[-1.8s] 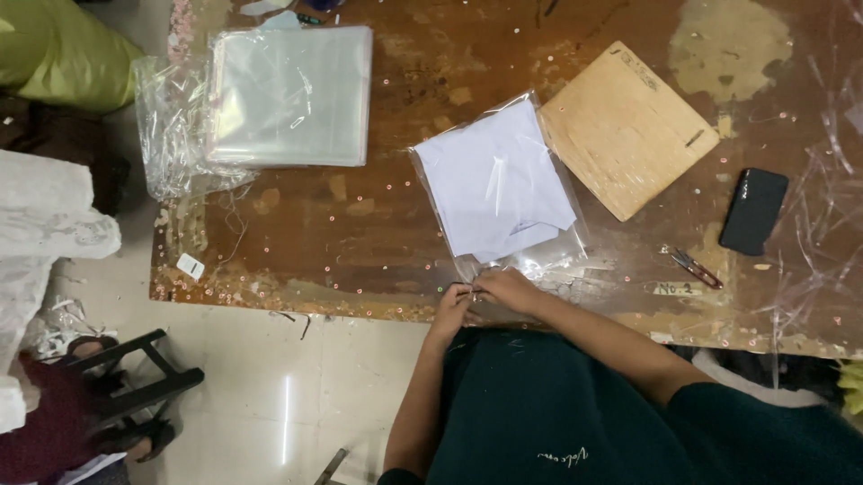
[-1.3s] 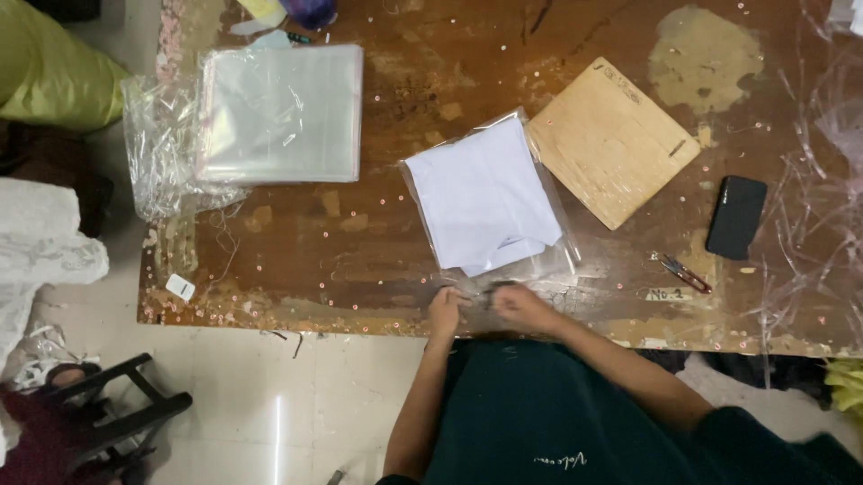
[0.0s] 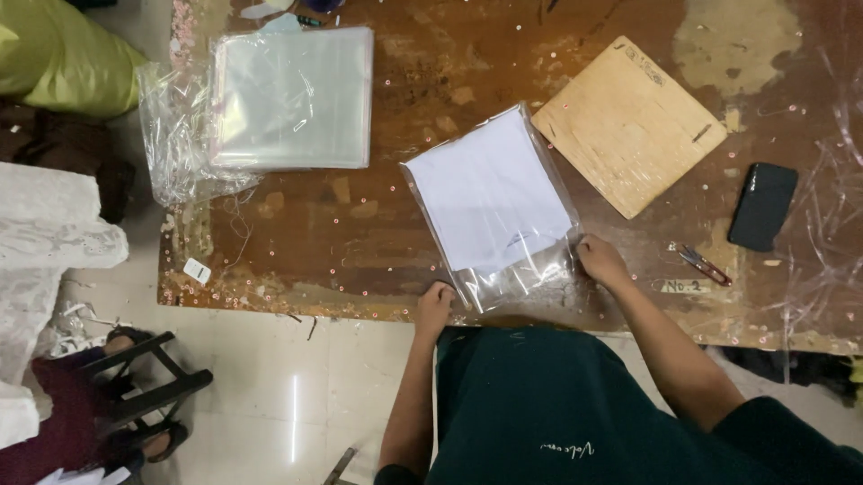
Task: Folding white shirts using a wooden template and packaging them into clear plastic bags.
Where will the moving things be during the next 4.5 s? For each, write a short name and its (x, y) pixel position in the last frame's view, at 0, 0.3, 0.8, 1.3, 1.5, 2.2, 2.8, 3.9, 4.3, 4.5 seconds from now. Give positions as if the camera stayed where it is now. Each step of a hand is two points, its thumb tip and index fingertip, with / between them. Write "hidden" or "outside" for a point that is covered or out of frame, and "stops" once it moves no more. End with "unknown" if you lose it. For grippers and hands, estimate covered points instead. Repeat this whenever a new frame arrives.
folded white shirt in clear plastic bag: (491, 202) (501, 208) (506, 199) (511, 210) (509, 210) (511, 218) (510, 216) (466, 82) hidden hidden
left hand: (448, 290)/(452, 291) (466, 292)/(456, 283) (450, 277)/(453, 277) (445, 294)/(447, 269) (459, 304)/(461, 300) (453, 270)/(446, 275) (473, 293)/(460, 259) (495, 288)/(505, 278) (505, 271)/(504, 255) (532, 278)/(522, 251)
right hand: (580, 246)/(578, 249) (577, 269)/(580, 279) (583, 253)/(583, 256) (601, 278)/(588, 260) (591, 284)/(583, 279) (591, 252)/(596, 256) (562, 281)/(577, 239) (533, 65)/(526, 61) (552, 164)/(551, 156) (523, 282)/(523, 244)

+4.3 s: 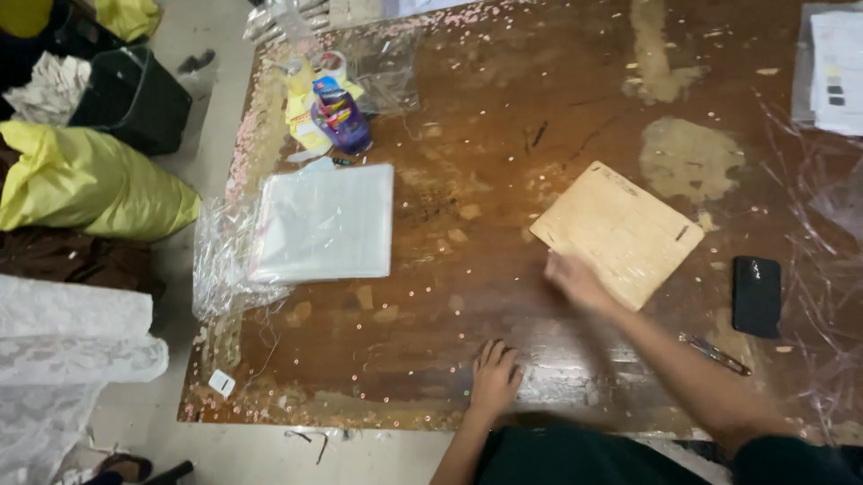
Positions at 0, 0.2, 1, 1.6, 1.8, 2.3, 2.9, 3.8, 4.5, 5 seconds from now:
white collared shirt: hidden hidden hidden outside outside outside outside outside outside (658, 342)
left hand: (520, 369)/(518, 352) (547, 375)/(535, 348) outside/(659, 465) outside outside outside outside (592, 478)/(590, 473) (631, 458)/(626, 466) (519, 395)/(521, 395)
right hand: (551, 268)/(549, 262) (539, 379)/(535, 342) outside/(636, 454) outside outside outside outside outside outside (632, 238)/(621, 233)

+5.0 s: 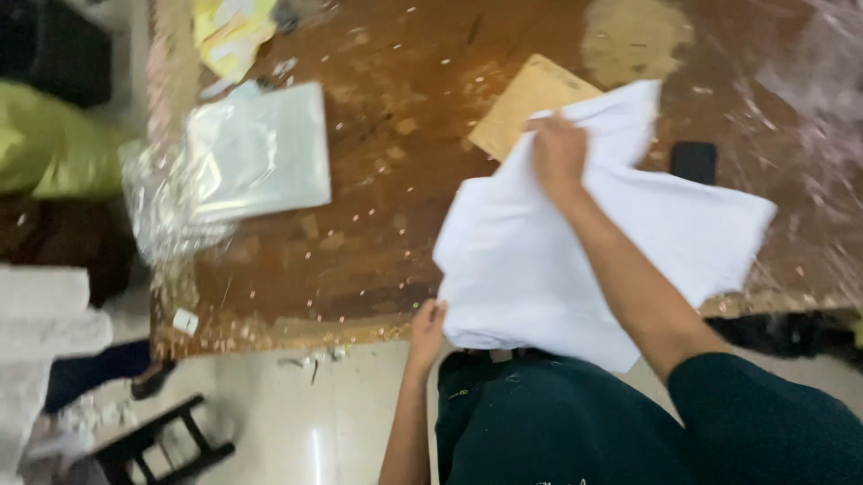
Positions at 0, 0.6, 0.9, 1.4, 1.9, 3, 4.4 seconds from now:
wooden folding template: (526, 108) (526, 108) (526, 108) (526, 108) (556, 107) (523, 45) (398, 248)
white collared shirt: (580, 242) (470, 254) (469, 240) (474, 229) (478, 221) (471, 233) (491, 241)
left hand: (445, 306)/(450, 307) (407, 261)/(400, 241) (408, 220)/(401, 202) (409, 208)/(403, 187) (407, 197)/(400, 173) (379, 303)/(371, 290) (349, 358)/(348, 357)
right hand: (543, 137)/(531, 132) (508, 253)/(521, 231) (503, 214)/(518, 195) (511, 202)/(527, 181) (582, 91)/(614, 81) (565, 31)/(564, 28) (607, 338)/(623, 341)

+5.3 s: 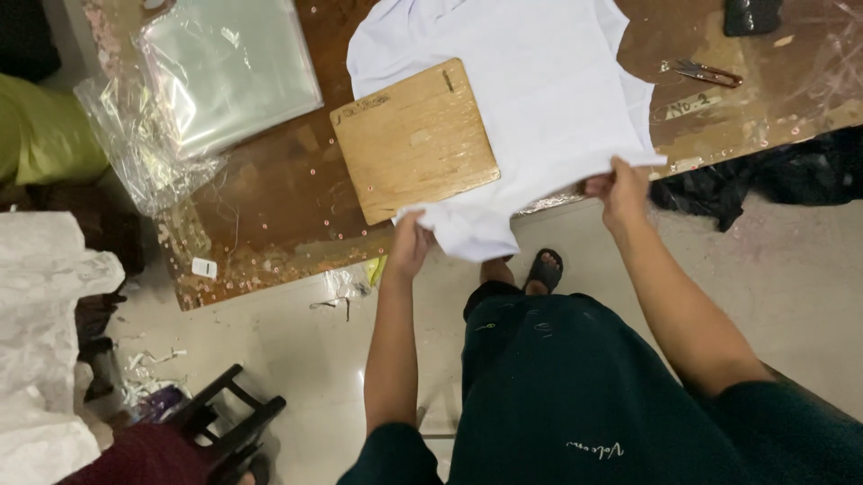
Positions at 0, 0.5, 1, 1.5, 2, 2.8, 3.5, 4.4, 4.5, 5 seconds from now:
white collared shirt: (526, 108) (495, 93) (492, 82) (496, 84) (489, 100) (503, 110) (504, 116) (442, 133) (435, 134) (427, 142)
left hand: (425, 210)/(428, 209) (423, 190)/(423, 174) (407, 146)/(409, 128) outside (373, 51)/(370, 47) (392, 83)/(375, 62) (487, 122)/(472, 96) (470, 167)/(469, 169) (411, 185)/(414, 184) (379, 204)/(371, 223)
right hand: (612, 159)/(609, 162) (521, 160)/(523, 145) (597, 101)/(612, 75) outside outside (526, 38)/(532, 1) (579, 17)/outside (419, 22)/(415, 25) (368, 53)/(374, 62) (362, 93)/(355, 75)

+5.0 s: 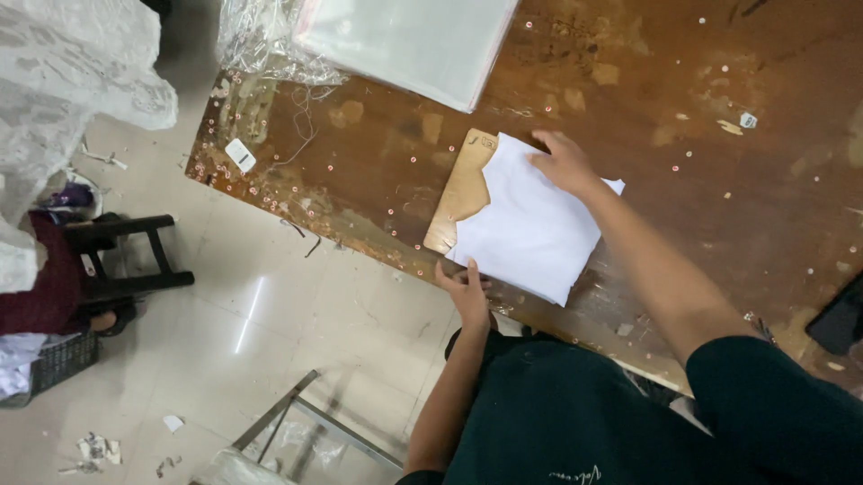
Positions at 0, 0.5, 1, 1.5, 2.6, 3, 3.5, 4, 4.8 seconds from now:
wooden folding template: (465, 193) (537, 174) (592, 270) (588, 268) (580, 272) (576, 275) (631, 378) (753, 239) (753, 217)
white collared shirt: (530, 222) (558, 203) (606, 216) (608, 207) (613, 197) (632, 202) (627, 200) (616, 249) (613, 248)
red-handled thread snips: (759, 327) (759, 327) (759, 327) (759, 327) (759, 327) (759, 327) (759, 327) (759, 327) (709, 322)
left hand: (469, 265)/(443, 266) (487, 241)/(468, 237) (534, 281)/(532, 266) (567, 260)/(546, 253) (590, 149)/(585, 152) (586, 137)/(592, 122) (628, 231)/(647, 201) (621, 330)/(635, 300) (587, 208)/(581, 212)
right hand: (529, 162)/(533, 138) (630, 172)/(634, 162) (685, 260)/(681, 244) (668, 237)/(674, 236) (605, 285)/(602, 292) (610, 284)/(607, 291) (687, 440)/(679, 441) (790, 325)/(811, 316) (738, 329)/(761, 316)

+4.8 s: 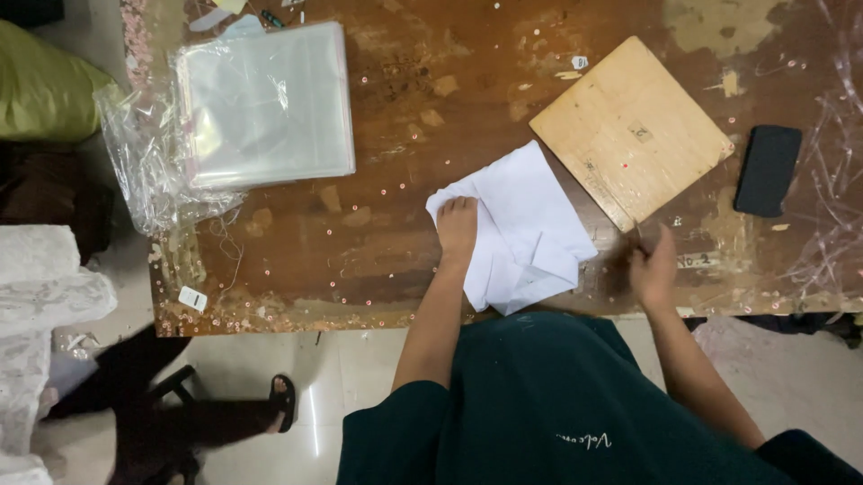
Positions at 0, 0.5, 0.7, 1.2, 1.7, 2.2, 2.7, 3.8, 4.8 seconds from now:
white collared shirt: (512, 226) (504, 227) (503, 223) (500, 228) (506, 235) (500, 240) (492, 231) (493, 204) (606, 256)
red-handled thread snips: (638, 245) (515, 193) (500, 190) (496, 191) (657, 242) (671, 249) stops
clear plastic bag: hidden hidden hidden hidden (263, 116) (263, 116) (263, 116) (249, 89) (439, 231)
left hand: (474, 204)/(471, 210) (470, 194)/(467, 198) (471, 189)/(467, 195) (458, 193)/(459, 193) (419, 265)/(424, 269) (466, 278)/(458, 280) (476, 252)/(457, 227) (321, 145)/(321, 147) (514, 267)/(508, 241)
right hand: (638, 249)/(652, 228) (510, 195)/(515, 189) (500, 194)/(505, 188) (496, 195)/(504, 193) (652, 242)/(669, 242) (536, 212)/(551, 206) (508, 220)/(509, 208) (491, 203)/(500, 203) (598, 257)/(611, 247)

